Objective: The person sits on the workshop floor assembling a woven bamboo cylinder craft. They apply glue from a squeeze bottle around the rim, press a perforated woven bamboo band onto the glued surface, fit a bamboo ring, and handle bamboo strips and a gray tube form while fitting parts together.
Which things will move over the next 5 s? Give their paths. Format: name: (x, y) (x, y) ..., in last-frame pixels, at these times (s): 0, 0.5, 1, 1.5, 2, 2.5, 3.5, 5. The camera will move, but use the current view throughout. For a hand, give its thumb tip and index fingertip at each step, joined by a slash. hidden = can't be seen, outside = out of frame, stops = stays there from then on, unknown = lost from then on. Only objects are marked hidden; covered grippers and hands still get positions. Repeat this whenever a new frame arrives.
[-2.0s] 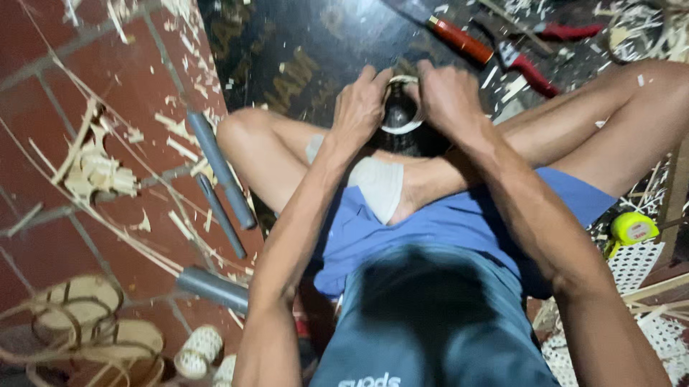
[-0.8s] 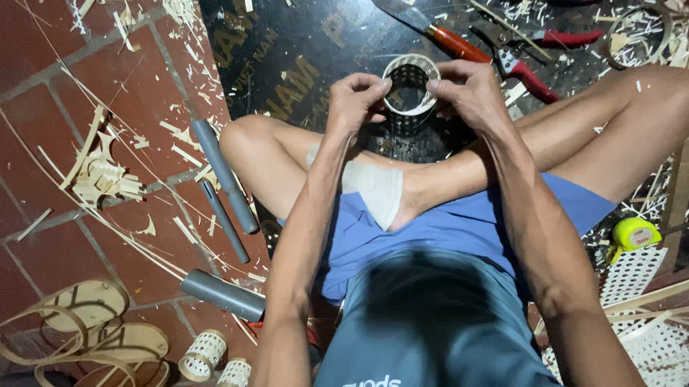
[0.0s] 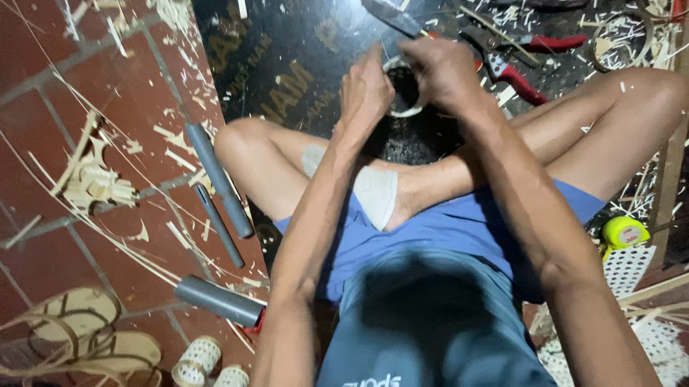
woven bamboo cylinder: (403, 88) (403, 99) (406, 98) (406, 97) (391, 84) (382, 94) (390, 94) (381, 110)
left hand: (382, 74)/(375, 45) (388, 79)/(383, 74) (387, 70)/(387, 74) (395, 68)/(393, 74) (365, 79)/(372, 76) (376, 107)/(371, 89) (378, 66)/(376, 71) (369, 102)/(359, 83)
right hand: (406, 62)/(404, 36) (411, 65)/(413, 54) (422, 71)/(424, 65) (416, 69)/(418, 64) (424, 73)/(416, 49) (407, 74)/(412, 60) (397, 67)/(404, 59) (399, 93)/(400, 77)

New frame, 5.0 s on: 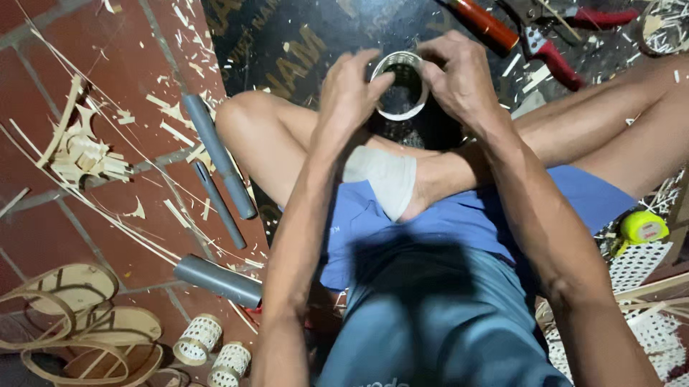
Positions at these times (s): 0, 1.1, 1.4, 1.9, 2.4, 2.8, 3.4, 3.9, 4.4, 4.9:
woven bamboo cylinder: (399, 86) (403, 87) (401, 89) (430, 72) (423, 90) (413, 63) (412, 50) stops
flat bamboo strip: hidden hidden hidden hidden outside outside outside outside (296, 46) (355, 101)
left hand: (384, 76)/(374, 53) (376, 93)/(370, 78) (367, 90)/(364, 80) (385, 114)/(375, 88) (385, 90)/(382, 80) (383, 72)/(381, 63) (294, 82)/(289, 76) (291, 65)/(286, 54) outside (340, 99)/(353, 90)
right hand: (419, 67)/(420, 49) (419, 97)/(429, 87) (411, 104)/(421, 96) (441, 105)/(450, 89) (433, 83)/(436, 84) (434, 53)/(433, 54) outside (329, 21)/(331, 37) (393, 114)/(393, 104) outside

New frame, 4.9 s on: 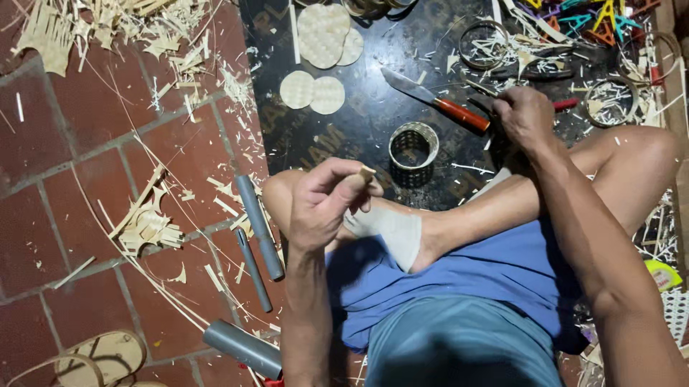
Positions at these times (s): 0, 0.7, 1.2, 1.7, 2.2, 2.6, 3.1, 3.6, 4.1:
knife with red-orange handle: (437, 102) (408, 89) (464, 223) (437, 242) (429, 247) (408, 266) (435, 260) (473, 242) (482, 217)
flat bamboo strip: (366, 175) (390, 196) (399, 215) (377, 209) (362, 209) (356, 218) (367, 217) (410, 216) (442, 192)
left hand: (357, 178)/(366, 172) (384, 203)/(393, 193) (394, 222)/(402, 214) (398, 214)/(398, 201) (394, 216)/(388, 205) (378, 232)/(377, 223) (404, 229)/(400, 222) (400, 216)/(404, 203) (391, 192)/(393, 181)
right hand: (498, 97)/(500, 95) (404, 94)/(409, 83) (478, 216)/(444, 193) (463, 229)/(432, 253) (451, 241)/(412, 259) (407, 289)/(404, 223) (439, 253)/(404, 227) (478, 240)/(436, 212) (484, 212)/(452, 175)

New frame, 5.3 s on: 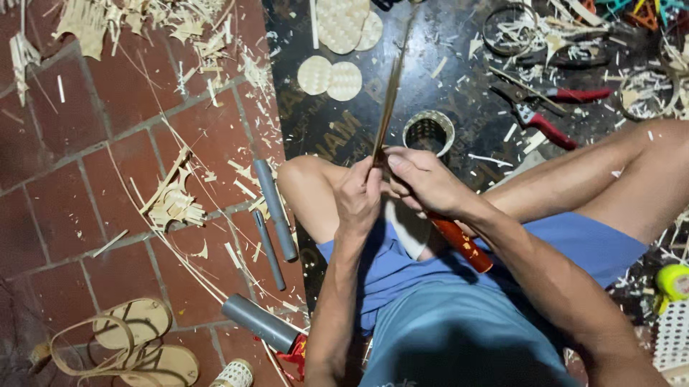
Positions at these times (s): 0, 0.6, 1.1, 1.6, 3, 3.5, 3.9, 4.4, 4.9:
knife with red-orange handle: (433, 215) (452, 84) (461, 213) (459, 239) (434, 218) (416, 208) (406, 60) (462, 105) (462, 105)
flat bamboo strip: (385, 118) (407, 112) (402, 167) (392, 166) (369, 141) (277, 150) (140, 109) (287, 115) (443, 88)
long gray tube: (276, 210) (276, 210) (276, 210) (276, 210) (276, 210) (276, 210) (276, 210) (277, 196) (278, 189)
thin bamboo sliver: (401, 65) (342, 60) stops
left hand: (376, 168)/(376, 157) (372, 160)/(368, 148) (405, 169)/(409, 152) (403, 178)/(408, 167) (366, 158)/(357, 142) (228, 125)/(234, 134) (78, 70)/(88, 72) (237, 133)/(240, 127) (293, 187)/(266, 185)
right hand: (398, 156)/(385, 164) (432, 77)/(424, 85) (481, 194)/(438, 157) (467, 235)/(433, 202) (391, 158)/(375, 138) (363, 154)/(351, 132) (413, 79)/(409, 49) (417, 99)/(410, 87) (432, 96)/(431, 90)

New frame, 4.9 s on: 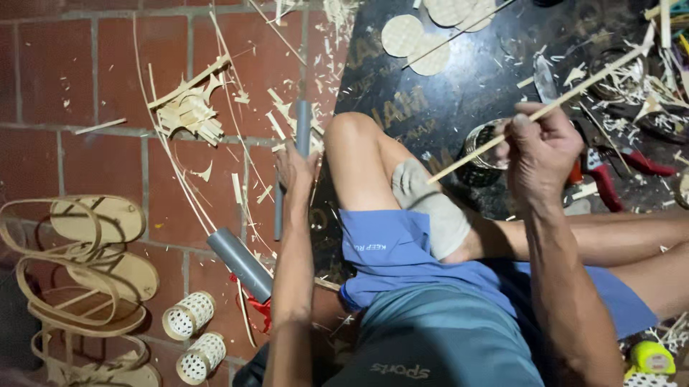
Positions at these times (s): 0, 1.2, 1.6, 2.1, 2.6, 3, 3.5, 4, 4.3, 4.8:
flat bamboo strip: (535, 115) (555, 237) (540, 260) (533, 305) (517, 339) (537, 320) (532, 345) (509, 311) (539, 252) (534, 291)
long gray tube: (303, 145) (432, 193) (424, 203) (437, 226) (435, 233) (436, 230) (445, 243) (436, 240) (424, 231) (435, 236)
left hand: (314, 148)/(287, 136) (433, 215)/(430, 191) (423, 209)/(432, 205) (401, 216)/(437, 216) (412, 233)/(432, 232) (409, 227)/(441, 232) (417, 242)/(454, 248) (401, 240)/(446, 249) (389, 236)/(435, 233) (410, 227)/(441, 241)
right hand: (521, 118)/(520, 112) (568, 235)/(559, 231) (546, 254)/(538, 248) (522, 294)/(531, 293) (485, 310)/(488, 305) (545, 343)/(545, 325) (547, 336)/(535, 322) (587, 339)/(577, 345) (632, 291)/(630, 298) (620, 335)/(620, 311)

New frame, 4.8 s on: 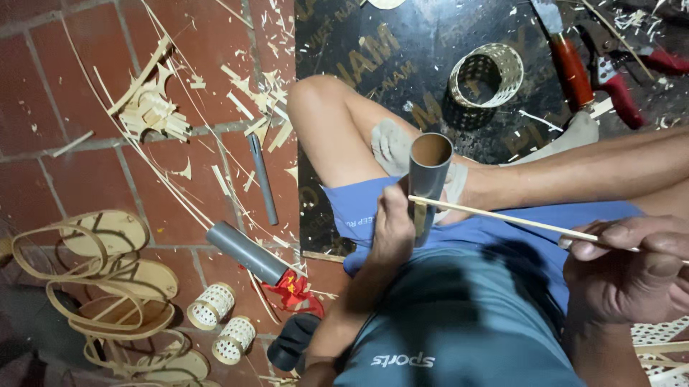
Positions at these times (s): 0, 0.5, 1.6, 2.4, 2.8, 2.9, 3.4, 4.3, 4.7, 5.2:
flat bamboo strip: (549, 228) (555, 214) (552, 232) (537, 245) (508, 196) (486, 188) (438, 157) (434, 136) (443, 187) (419, 160)
long gray tube: (425, 189) (430, 184) (423, 182) (427, 185) (437, 203) (442, 219) (415, 126) (407, 155) (437, 204) (412, 177)
left hand: (400, 182)/(440, 189) (410, 175)/(437, 191) (416, 181)/(436, 174) (403, 173)/(441, 184) (402, 192)/(459, 207) (418, 211)/(458, 218) (421, 151)/(413, 102) (433, 160)/(412, 129) (430, 190)/(449, 200) (402, 172)/(421, 167)
right hand: (656, 262)/(656, 235) (469, 199)/(469, 196) (451, 199)/(454, 196) (554, 250)/(544, 242) (589, 149)/(582, 145) (517, 110)/(501, 91) (492, 211)/(491, 186) (455, 149)/(456, 136) (460, 194)/(469, 141) (437, 157)/(456, 100)

